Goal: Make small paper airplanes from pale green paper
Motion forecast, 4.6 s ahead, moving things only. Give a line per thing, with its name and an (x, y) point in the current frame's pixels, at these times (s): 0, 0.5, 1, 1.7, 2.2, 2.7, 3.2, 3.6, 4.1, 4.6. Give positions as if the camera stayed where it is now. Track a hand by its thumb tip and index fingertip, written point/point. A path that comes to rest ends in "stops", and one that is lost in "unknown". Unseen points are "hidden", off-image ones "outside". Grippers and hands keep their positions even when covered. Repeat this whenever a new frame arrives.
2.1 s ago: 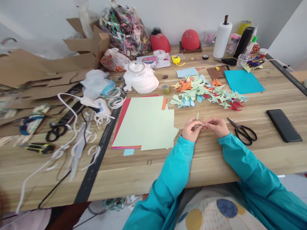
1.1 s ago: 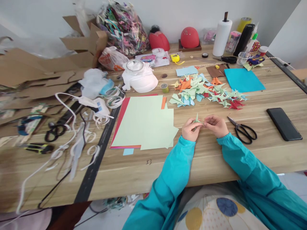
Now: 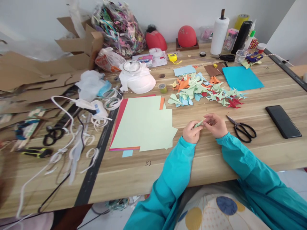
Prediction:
left hand: (200, 127)/(205, 129) (202, 128)/(207, 127) (200, 129)/(206, 129) (201, 125)/(198, 125) (201, 124)/(199, 124) (201, 124)/(199, 125) (202, 125)/(200, 125) (199, 123)/(197, 123) stops
right hand: (203, 123)/(204, 117) (204, 121)/(206, 116) (205, 121)/(203, 115) (204, 121)/(202, 121) (202, 124)/(203, 123) (202, 123)/(203, 125) (203, 122)/(206, 125) (206, 118)/(207, 122) (203, 121)/(204, 123) (203, 121)/(203, 124)

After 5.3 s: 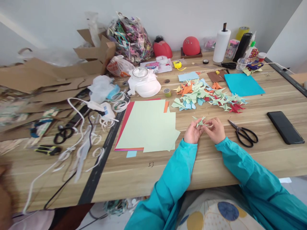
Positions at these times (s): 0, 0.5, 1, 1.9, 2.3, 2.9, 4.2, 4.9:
left hand: (192, 119)/(202, 119) (196, 121)/(201, 119) (202, 126)/(202, 124) (205, 129)/(201, 125) (204, 129)/(201, 125) (203, 129)/(201, 125) (204, 130)/(201, 127) (200, 126)/(198, 124)
right hand: (203, 126)/(205, 125) (208, 124)/(206, 124) (207, 125)/(204, 125) (207, 125)/(203, 126) (207, 125)/(204, 125) (203, 128)/(203, 125) (212, 120)/(211, 124) (208, 122)/(213, 131)

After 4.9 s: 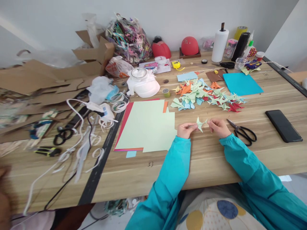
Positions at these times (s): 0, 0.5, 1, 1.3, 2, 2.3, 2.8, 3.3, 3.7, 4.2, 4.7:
small pale green paper airplane: (200, 125) (201, 125) (203, 125) (203, 125) (202, 122) (201, 124) (201, 126) (220, 102) (223, 96) hidden hidden
left hand: (199, 126)/(197, 124) (201, 127)/(198, 125) (201, 127)/(200, 125) (200, 125)/(198, 120) (205, 128)/(205, 127) (200, 124)/(201, 126) (201, 125)/(201, 128) (199, 122)/(198, 123) (198, 121)/(198, 123) (199, 123)/(199, 124) (187, 126)/(186, 122)
right hand: (207, 122)/(212, 130) (204, 129)/(205, 124) (204, 127)/(206, 125) (204, 126)/(206, 124) (205, 124)/(206, 122) (202, 127)/(203, 125) (203, 126)/(203, 128) (221, 107)/(221, 108) (223, 95)/(224, 95) (206, 124)/(211, 131) (205, 126)/(209, 132)

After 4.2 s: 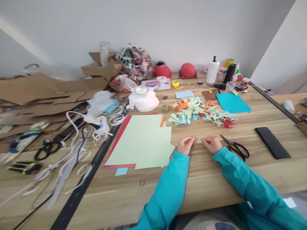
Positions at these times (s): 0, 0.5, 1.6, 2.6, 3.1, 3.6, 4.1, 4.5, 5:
pale green paper sheet: (154, 146) (154, 146) (157, 145) (200, 142) (200, 144) (195, 136) stops
left hand: (195, 138)/(195, 139) (183, 140)/(182, 137) (158, 145)/(143, 142) (192, 139)/(190, 136) (188, 151)/(194, 148) (189, 147)/(191, 144) (187, 147)/(183, 137) (196, 150)/(200, 144) (194, 149)/(198, 143)
right hand: (202, 139)/(207, 147) (201, 142)/(205, 147) (200, 142)/(204, 147) (209, 138)/(206, 132) (208, 147)/(203, 143) (210, 143)/(209, 147) (209, 141)/(210, 144) (209, 142)/(211, 143) (209, 140)/(210, 141)

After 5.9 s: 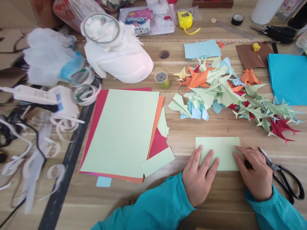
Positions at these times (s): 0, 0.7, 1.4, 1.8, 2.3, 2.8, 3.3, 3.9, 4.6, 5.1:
left hand: (212, 170)/(219, 161) (211, 170)/(218, 160) (209, 169)/(217, 160) (209, 169)/(217, 160) (209, 169)/(218, 160) (213, 170)/(218, 160) (218, 181)/(219, 159) (215, 190)/(220, 161) (215, 188)/(220, 161) (206, 183)/(212, 164)
right hand: (236, 156)/(236, 148) (236, 156)/(234, 149) (236, 156)/(233, 148) (236, 155)/(233, 148) (235, 155)/(233, 149) (228, 159)/(231, 151) (223, 162)/(231, 149) (226, 164)/(231, 149) (228, 163)/(232, 148) (231, 161)/(231, 145)

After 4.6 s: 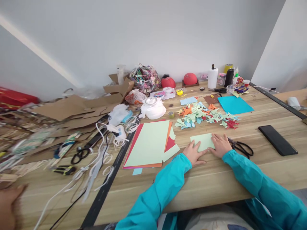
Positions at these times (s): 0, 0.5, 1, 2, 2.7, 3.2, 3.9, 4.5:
left hand: (205, 164)/(205, 148) (199, 162)/(202, 151) (193, 161)/(195, 154) (199, 162)/(200, 153) (195, 154)/(195, 155) (202, 149)/(202, 151) (198, 146)/(198, 147) (200, 146)/(201, 146)
right hand: (209, 147)/(211, 139) (212, 147)/(211, 139) (217, 147)/(211, 139) (216, 150)/(213, 150) (220, 149)/(217, 149) (207, 148)/(204, 148) (207, 142)/(204, 144) (206, 144)/(202, 145)

